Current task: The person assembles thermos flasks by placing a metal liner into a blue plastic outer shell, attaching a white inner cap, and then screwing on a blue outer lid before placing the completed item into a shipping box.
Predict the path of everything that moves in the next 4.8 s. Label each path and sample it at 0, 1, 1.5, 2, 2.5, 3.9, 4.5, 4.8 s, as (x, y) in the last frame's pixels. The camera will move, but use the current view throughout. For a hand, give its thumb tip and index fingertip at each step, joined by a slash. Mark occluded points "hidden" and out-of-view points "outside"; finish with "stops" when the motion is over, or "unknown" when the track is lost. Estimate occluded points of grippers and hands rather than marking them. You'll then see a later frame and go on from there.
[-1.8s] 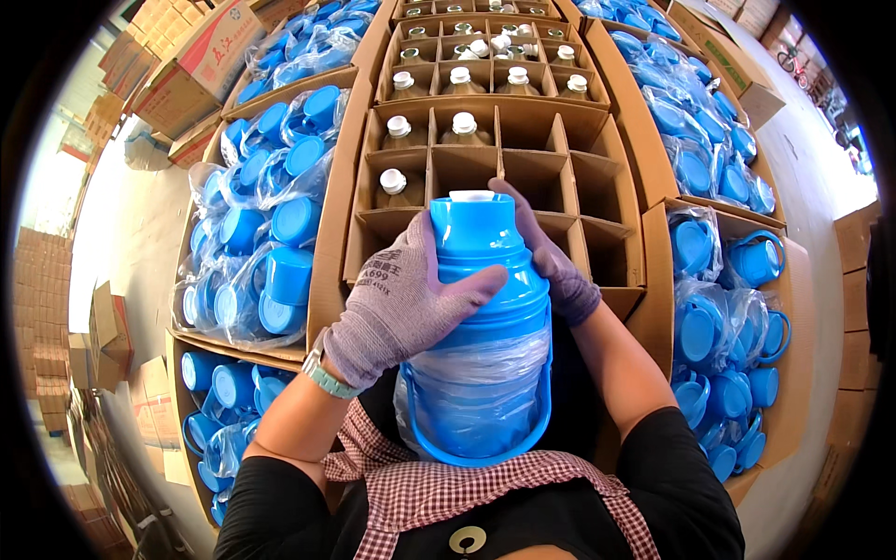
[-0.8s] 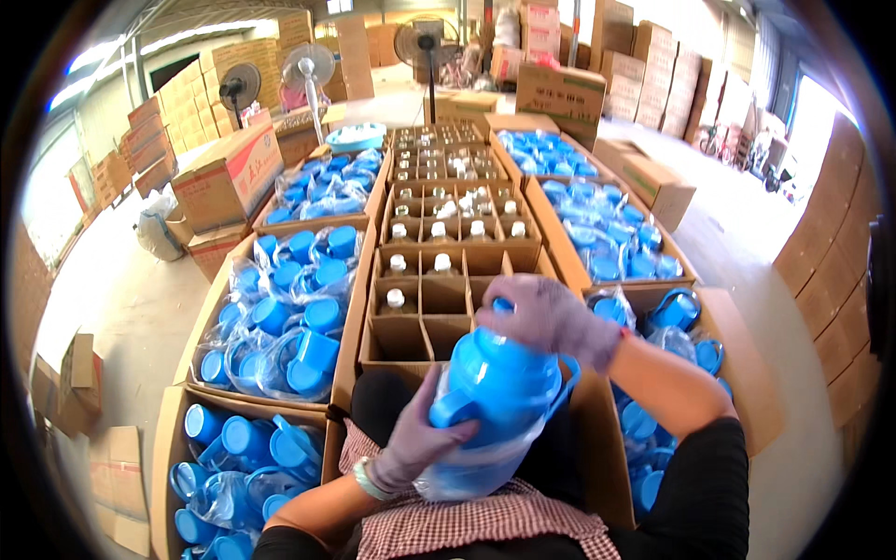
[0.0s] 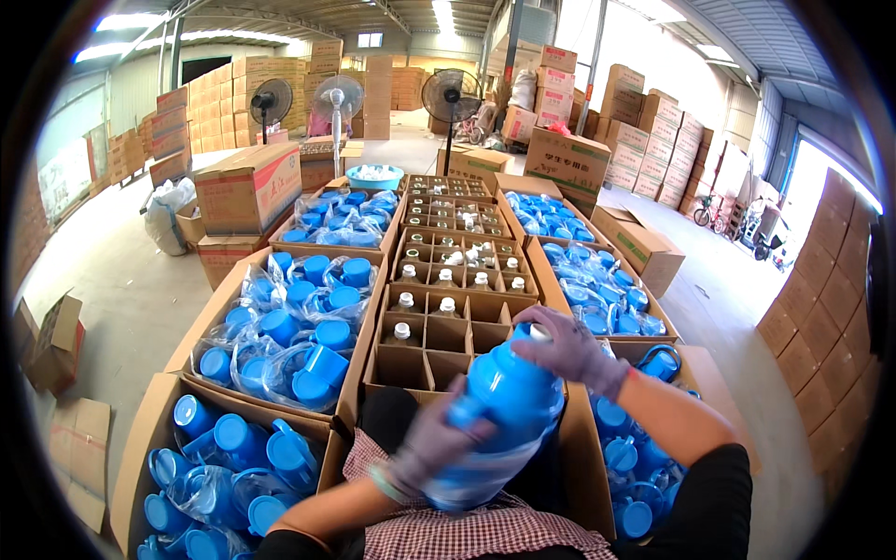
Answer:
blue thermos with white stopper: (497, 417) (511, 415) (535, 417) (477, 371) (450, 392) (427, 408) (574, 459) (619, 429)
left hand: (487, 425)/(466, 373) (485, 433)/(462, 390) (471, 421)/(452, 378) (322, 381)/(361, 359) (310, 400)/(341, 379) (327, 404)/(354, 383) (541, 482)/(547, 434) (669, 467)/(687, 432)
right hand: (514, 372)/(512, 333) (515, 381)/(508, 357) (540, 396)/(542, 354) (554, 422)/(547, 408) (535, 442)/(548, 402) (543, 428)/(543, 411) (567, 520)/(595, 453) (606, 506)/(638, 475)

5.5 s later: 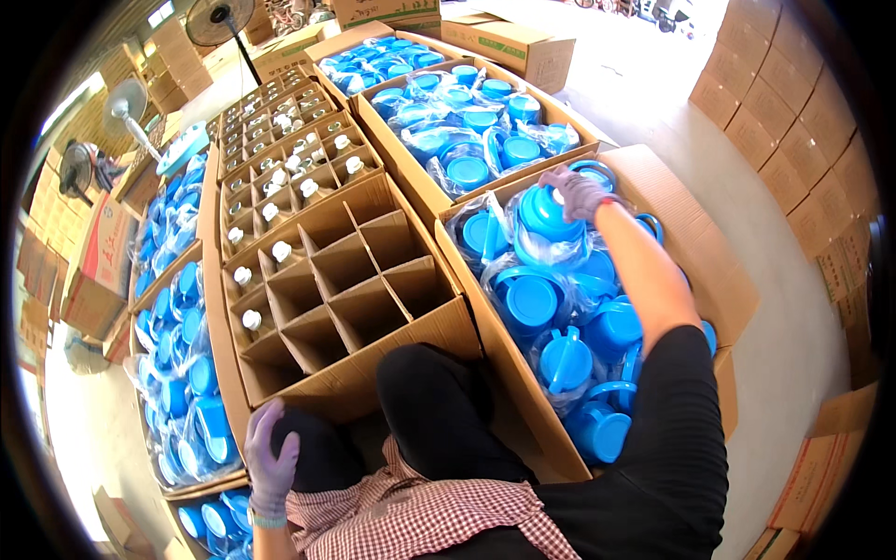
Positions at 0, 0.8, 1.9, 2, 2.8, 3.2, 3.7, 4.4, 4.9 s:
blue thermos shell in plastic bag: (592, 269) (592, 269) (592, 269) (592, 269) (603, 258) (292, 517) outside (352, 444) (325, 459)
blue thermos shoulder top: hidden hidden hidden hidden (637, 192) (703, 100) (185, 528) (296, 333) (302, 352)
blue cup lid: (606, 294) (605, 260) (554, 208) (562, 207) (547, 202) stops
left hand: (295, 437)/(282, 404) (268, 410)/(258, 381) (246, 436)/(234, 406) (248, 436)/(237, 406) (293, 456)/(276, 426) (303, 509)/(241, 444) (294, 540)/(211, 467) (349, 468)/(379, 458) (278, 360)/(302, 327)
right hand: (572, 215)/(549, 188) (586, 289)/(593, 241) (554, 190)/(556, 181) (557, 191)/(559, 180) (642, 184)/(641, 165) unknown

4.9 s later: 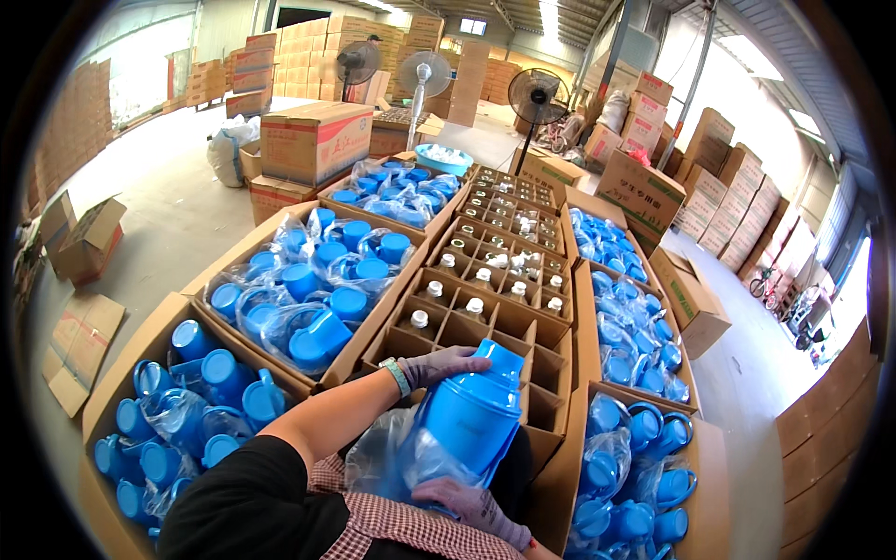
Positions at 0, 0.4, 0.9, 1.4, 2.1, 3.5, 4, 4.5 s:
blue thermos shell in plastic bag: (455, 441) (458, 412) (461, 402) (464, 402) (460, 393) stops
blue thermos shoulder top: (490, 375) (482, 357) (474, 352) (476, 353) (476, 351) (377, 280) (393, 328) (474, 326)
silver thermos liner: (417, 325) (417, 325) (417, 325) (417, 325) (417, 325) (493, 237) (494, 312) (466, 366)
left hand: (489, 365)/(492, 363) (470, 363)/(461, 349) (425, 437)/(481, 406) (450, 383)/(476, 361) (464, 353)/(450, 341) (355, 243)/(404, 251) (403, 308)/(429, 326) (465, 293)/(481, 312)
right hand: (428, 512)/(412, 491) (492, 391)/(502, 363) (515, 388)/(501, 396) (504, 392)/(498, 385) (518, 362)/(498, 352) (537, 193)/(544, 168) (515, 232)/(520, 227) (485, 365)/(480, 356)

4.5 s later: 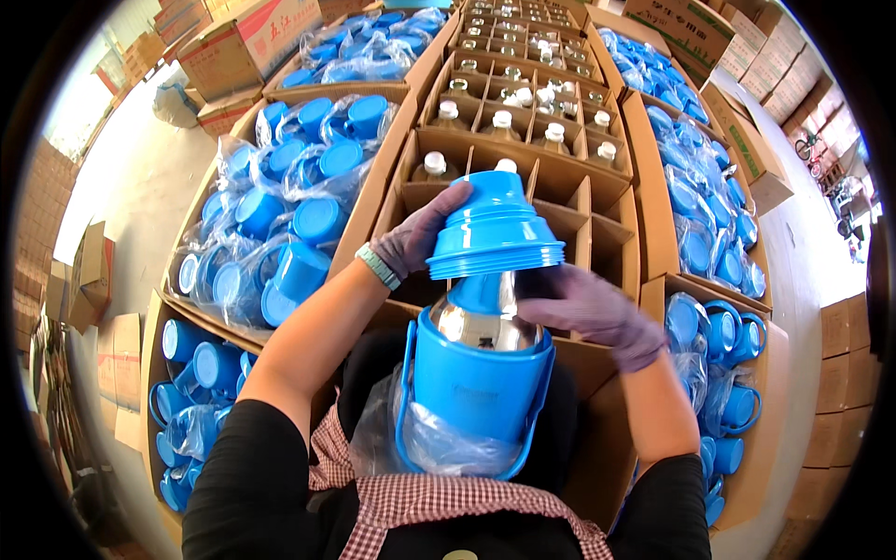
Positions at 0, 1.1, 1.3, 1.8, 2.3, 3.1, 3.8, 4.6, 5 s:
blue thermos shell in plastic bag: (473, 395) (482, 396) (492, 400) (471, 508) outside outside (465, 555) outside (413, 517)
blue thermos shoulder top: (494, 227) (500, 283) (512, 287) (529, 536) outside outside (574, 480) outside (181, 289)
left hand: (466, 179)/(503, 195) (489, 281)/(495, 253) (519, 306)/(492, 258) (530, 338)/(559, 306) (391, 556)/(475, 459) outside/(465, 441) (538, 542)/(500, 435) outside/(464, 443) (195, 434)/(258, 377)
right hand: (520, 309)/(512, 279) (515, 320)/(537, 216) (573, 315)/(551, 242) (560, 542)/(443, 496) outside outside (592, 449)/(614, 414) outside (631, 478)/(637, 463)

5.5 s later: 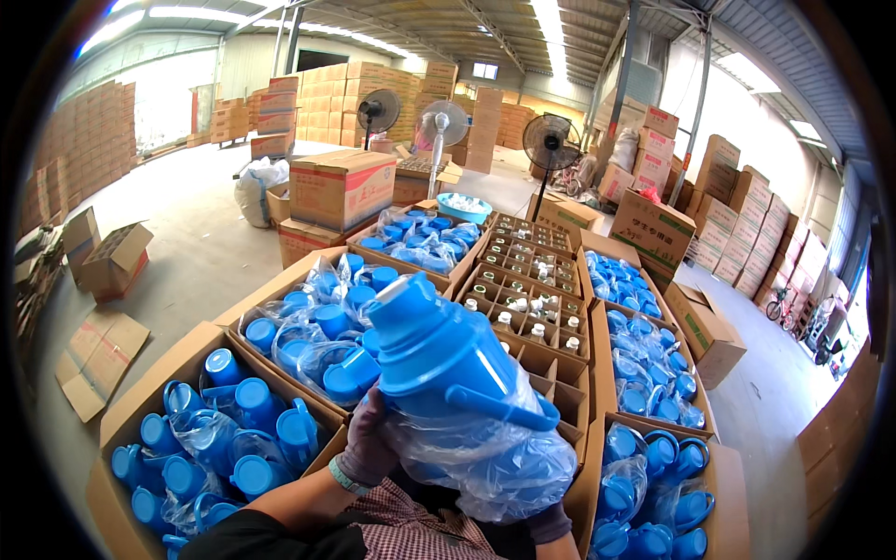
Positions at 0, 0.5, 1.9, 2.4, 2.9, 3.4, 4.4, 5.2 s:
blue thermos shell in plastic bag: (476, 427) (477, 417) (459, 492) (699, 485) (659, 498) (628, 515) (633, 505) (633, 505)
blue thermos shell in plastic bag: (616, 500) (616, 500) (616, 500) (616, 500) (616, 500) (616, 500) (616, 500) (672, 429)
blue thermos shoulder top: (420, 329) (412, 315) hidden (751, 505) hidden hidden hidden hidden
blue thermos shoulder top: hidden hidden hidden hidden hidden hidden (606, 499) (706, 408)
blue cup lid: hidden hidden (615, 491) (615, 491) (615, 491) (615, 491) (660, 488) hidden
left hand: (365, 387)/(404, 374) (368, 366)/(415, 365) (623, 532)/(659, 491) (496, 459)/(523, 445) (398, 411)/(419, 392) (396, 400)/(414, 379) (412, 406)/(427, 379) (485, 428)/(501, 395)
right hand: (544, 475)/(539, 448) (528, 478)/(524, 459) (518, 553)/(566, 515) (737, 504)/(767, 493) (692, 493)/(699, 464) (650, 488)/(657, 478) (638, 483)/(666, 467) (719, 396)/(724, 379)

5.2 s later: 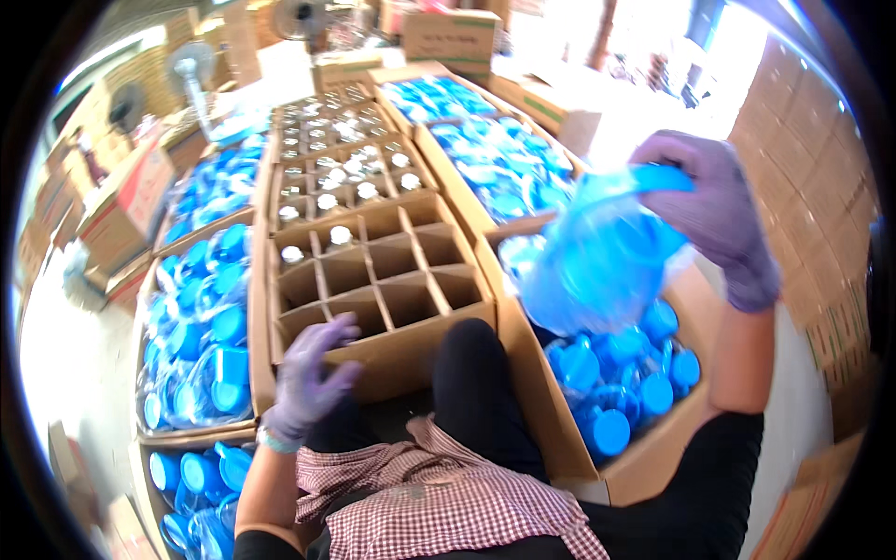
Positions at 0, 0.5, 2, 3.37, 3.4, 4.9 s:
blue thermos shell in plastic bag: (595, 269) (371, 417) (357, 325) (362, 332) stops
blue thermos shoulder top: (627, 213) (390, 301) (346, 278) (348, 277) (346, 277) (256, 251)
silver thermos liner: (340, 239) (340, 239) (340, 239) (340, 239) (340, 239) (338, 155)
left hand: (358, 364)/(349, 316) (373, 431)/(351, 341) (291, 301)/(312, 282) (292, 303)/(322, 292) (285, 284)/(312, 277) (223, 230)/(263, 206)
right hand: (646, 197)/(642, 170) (372, 233)/(363, 211) (395, 294)/(382, 271) (396, 286)/(388, 270) (397, 269)/(388, 248) (343, 39)/(347, 19)

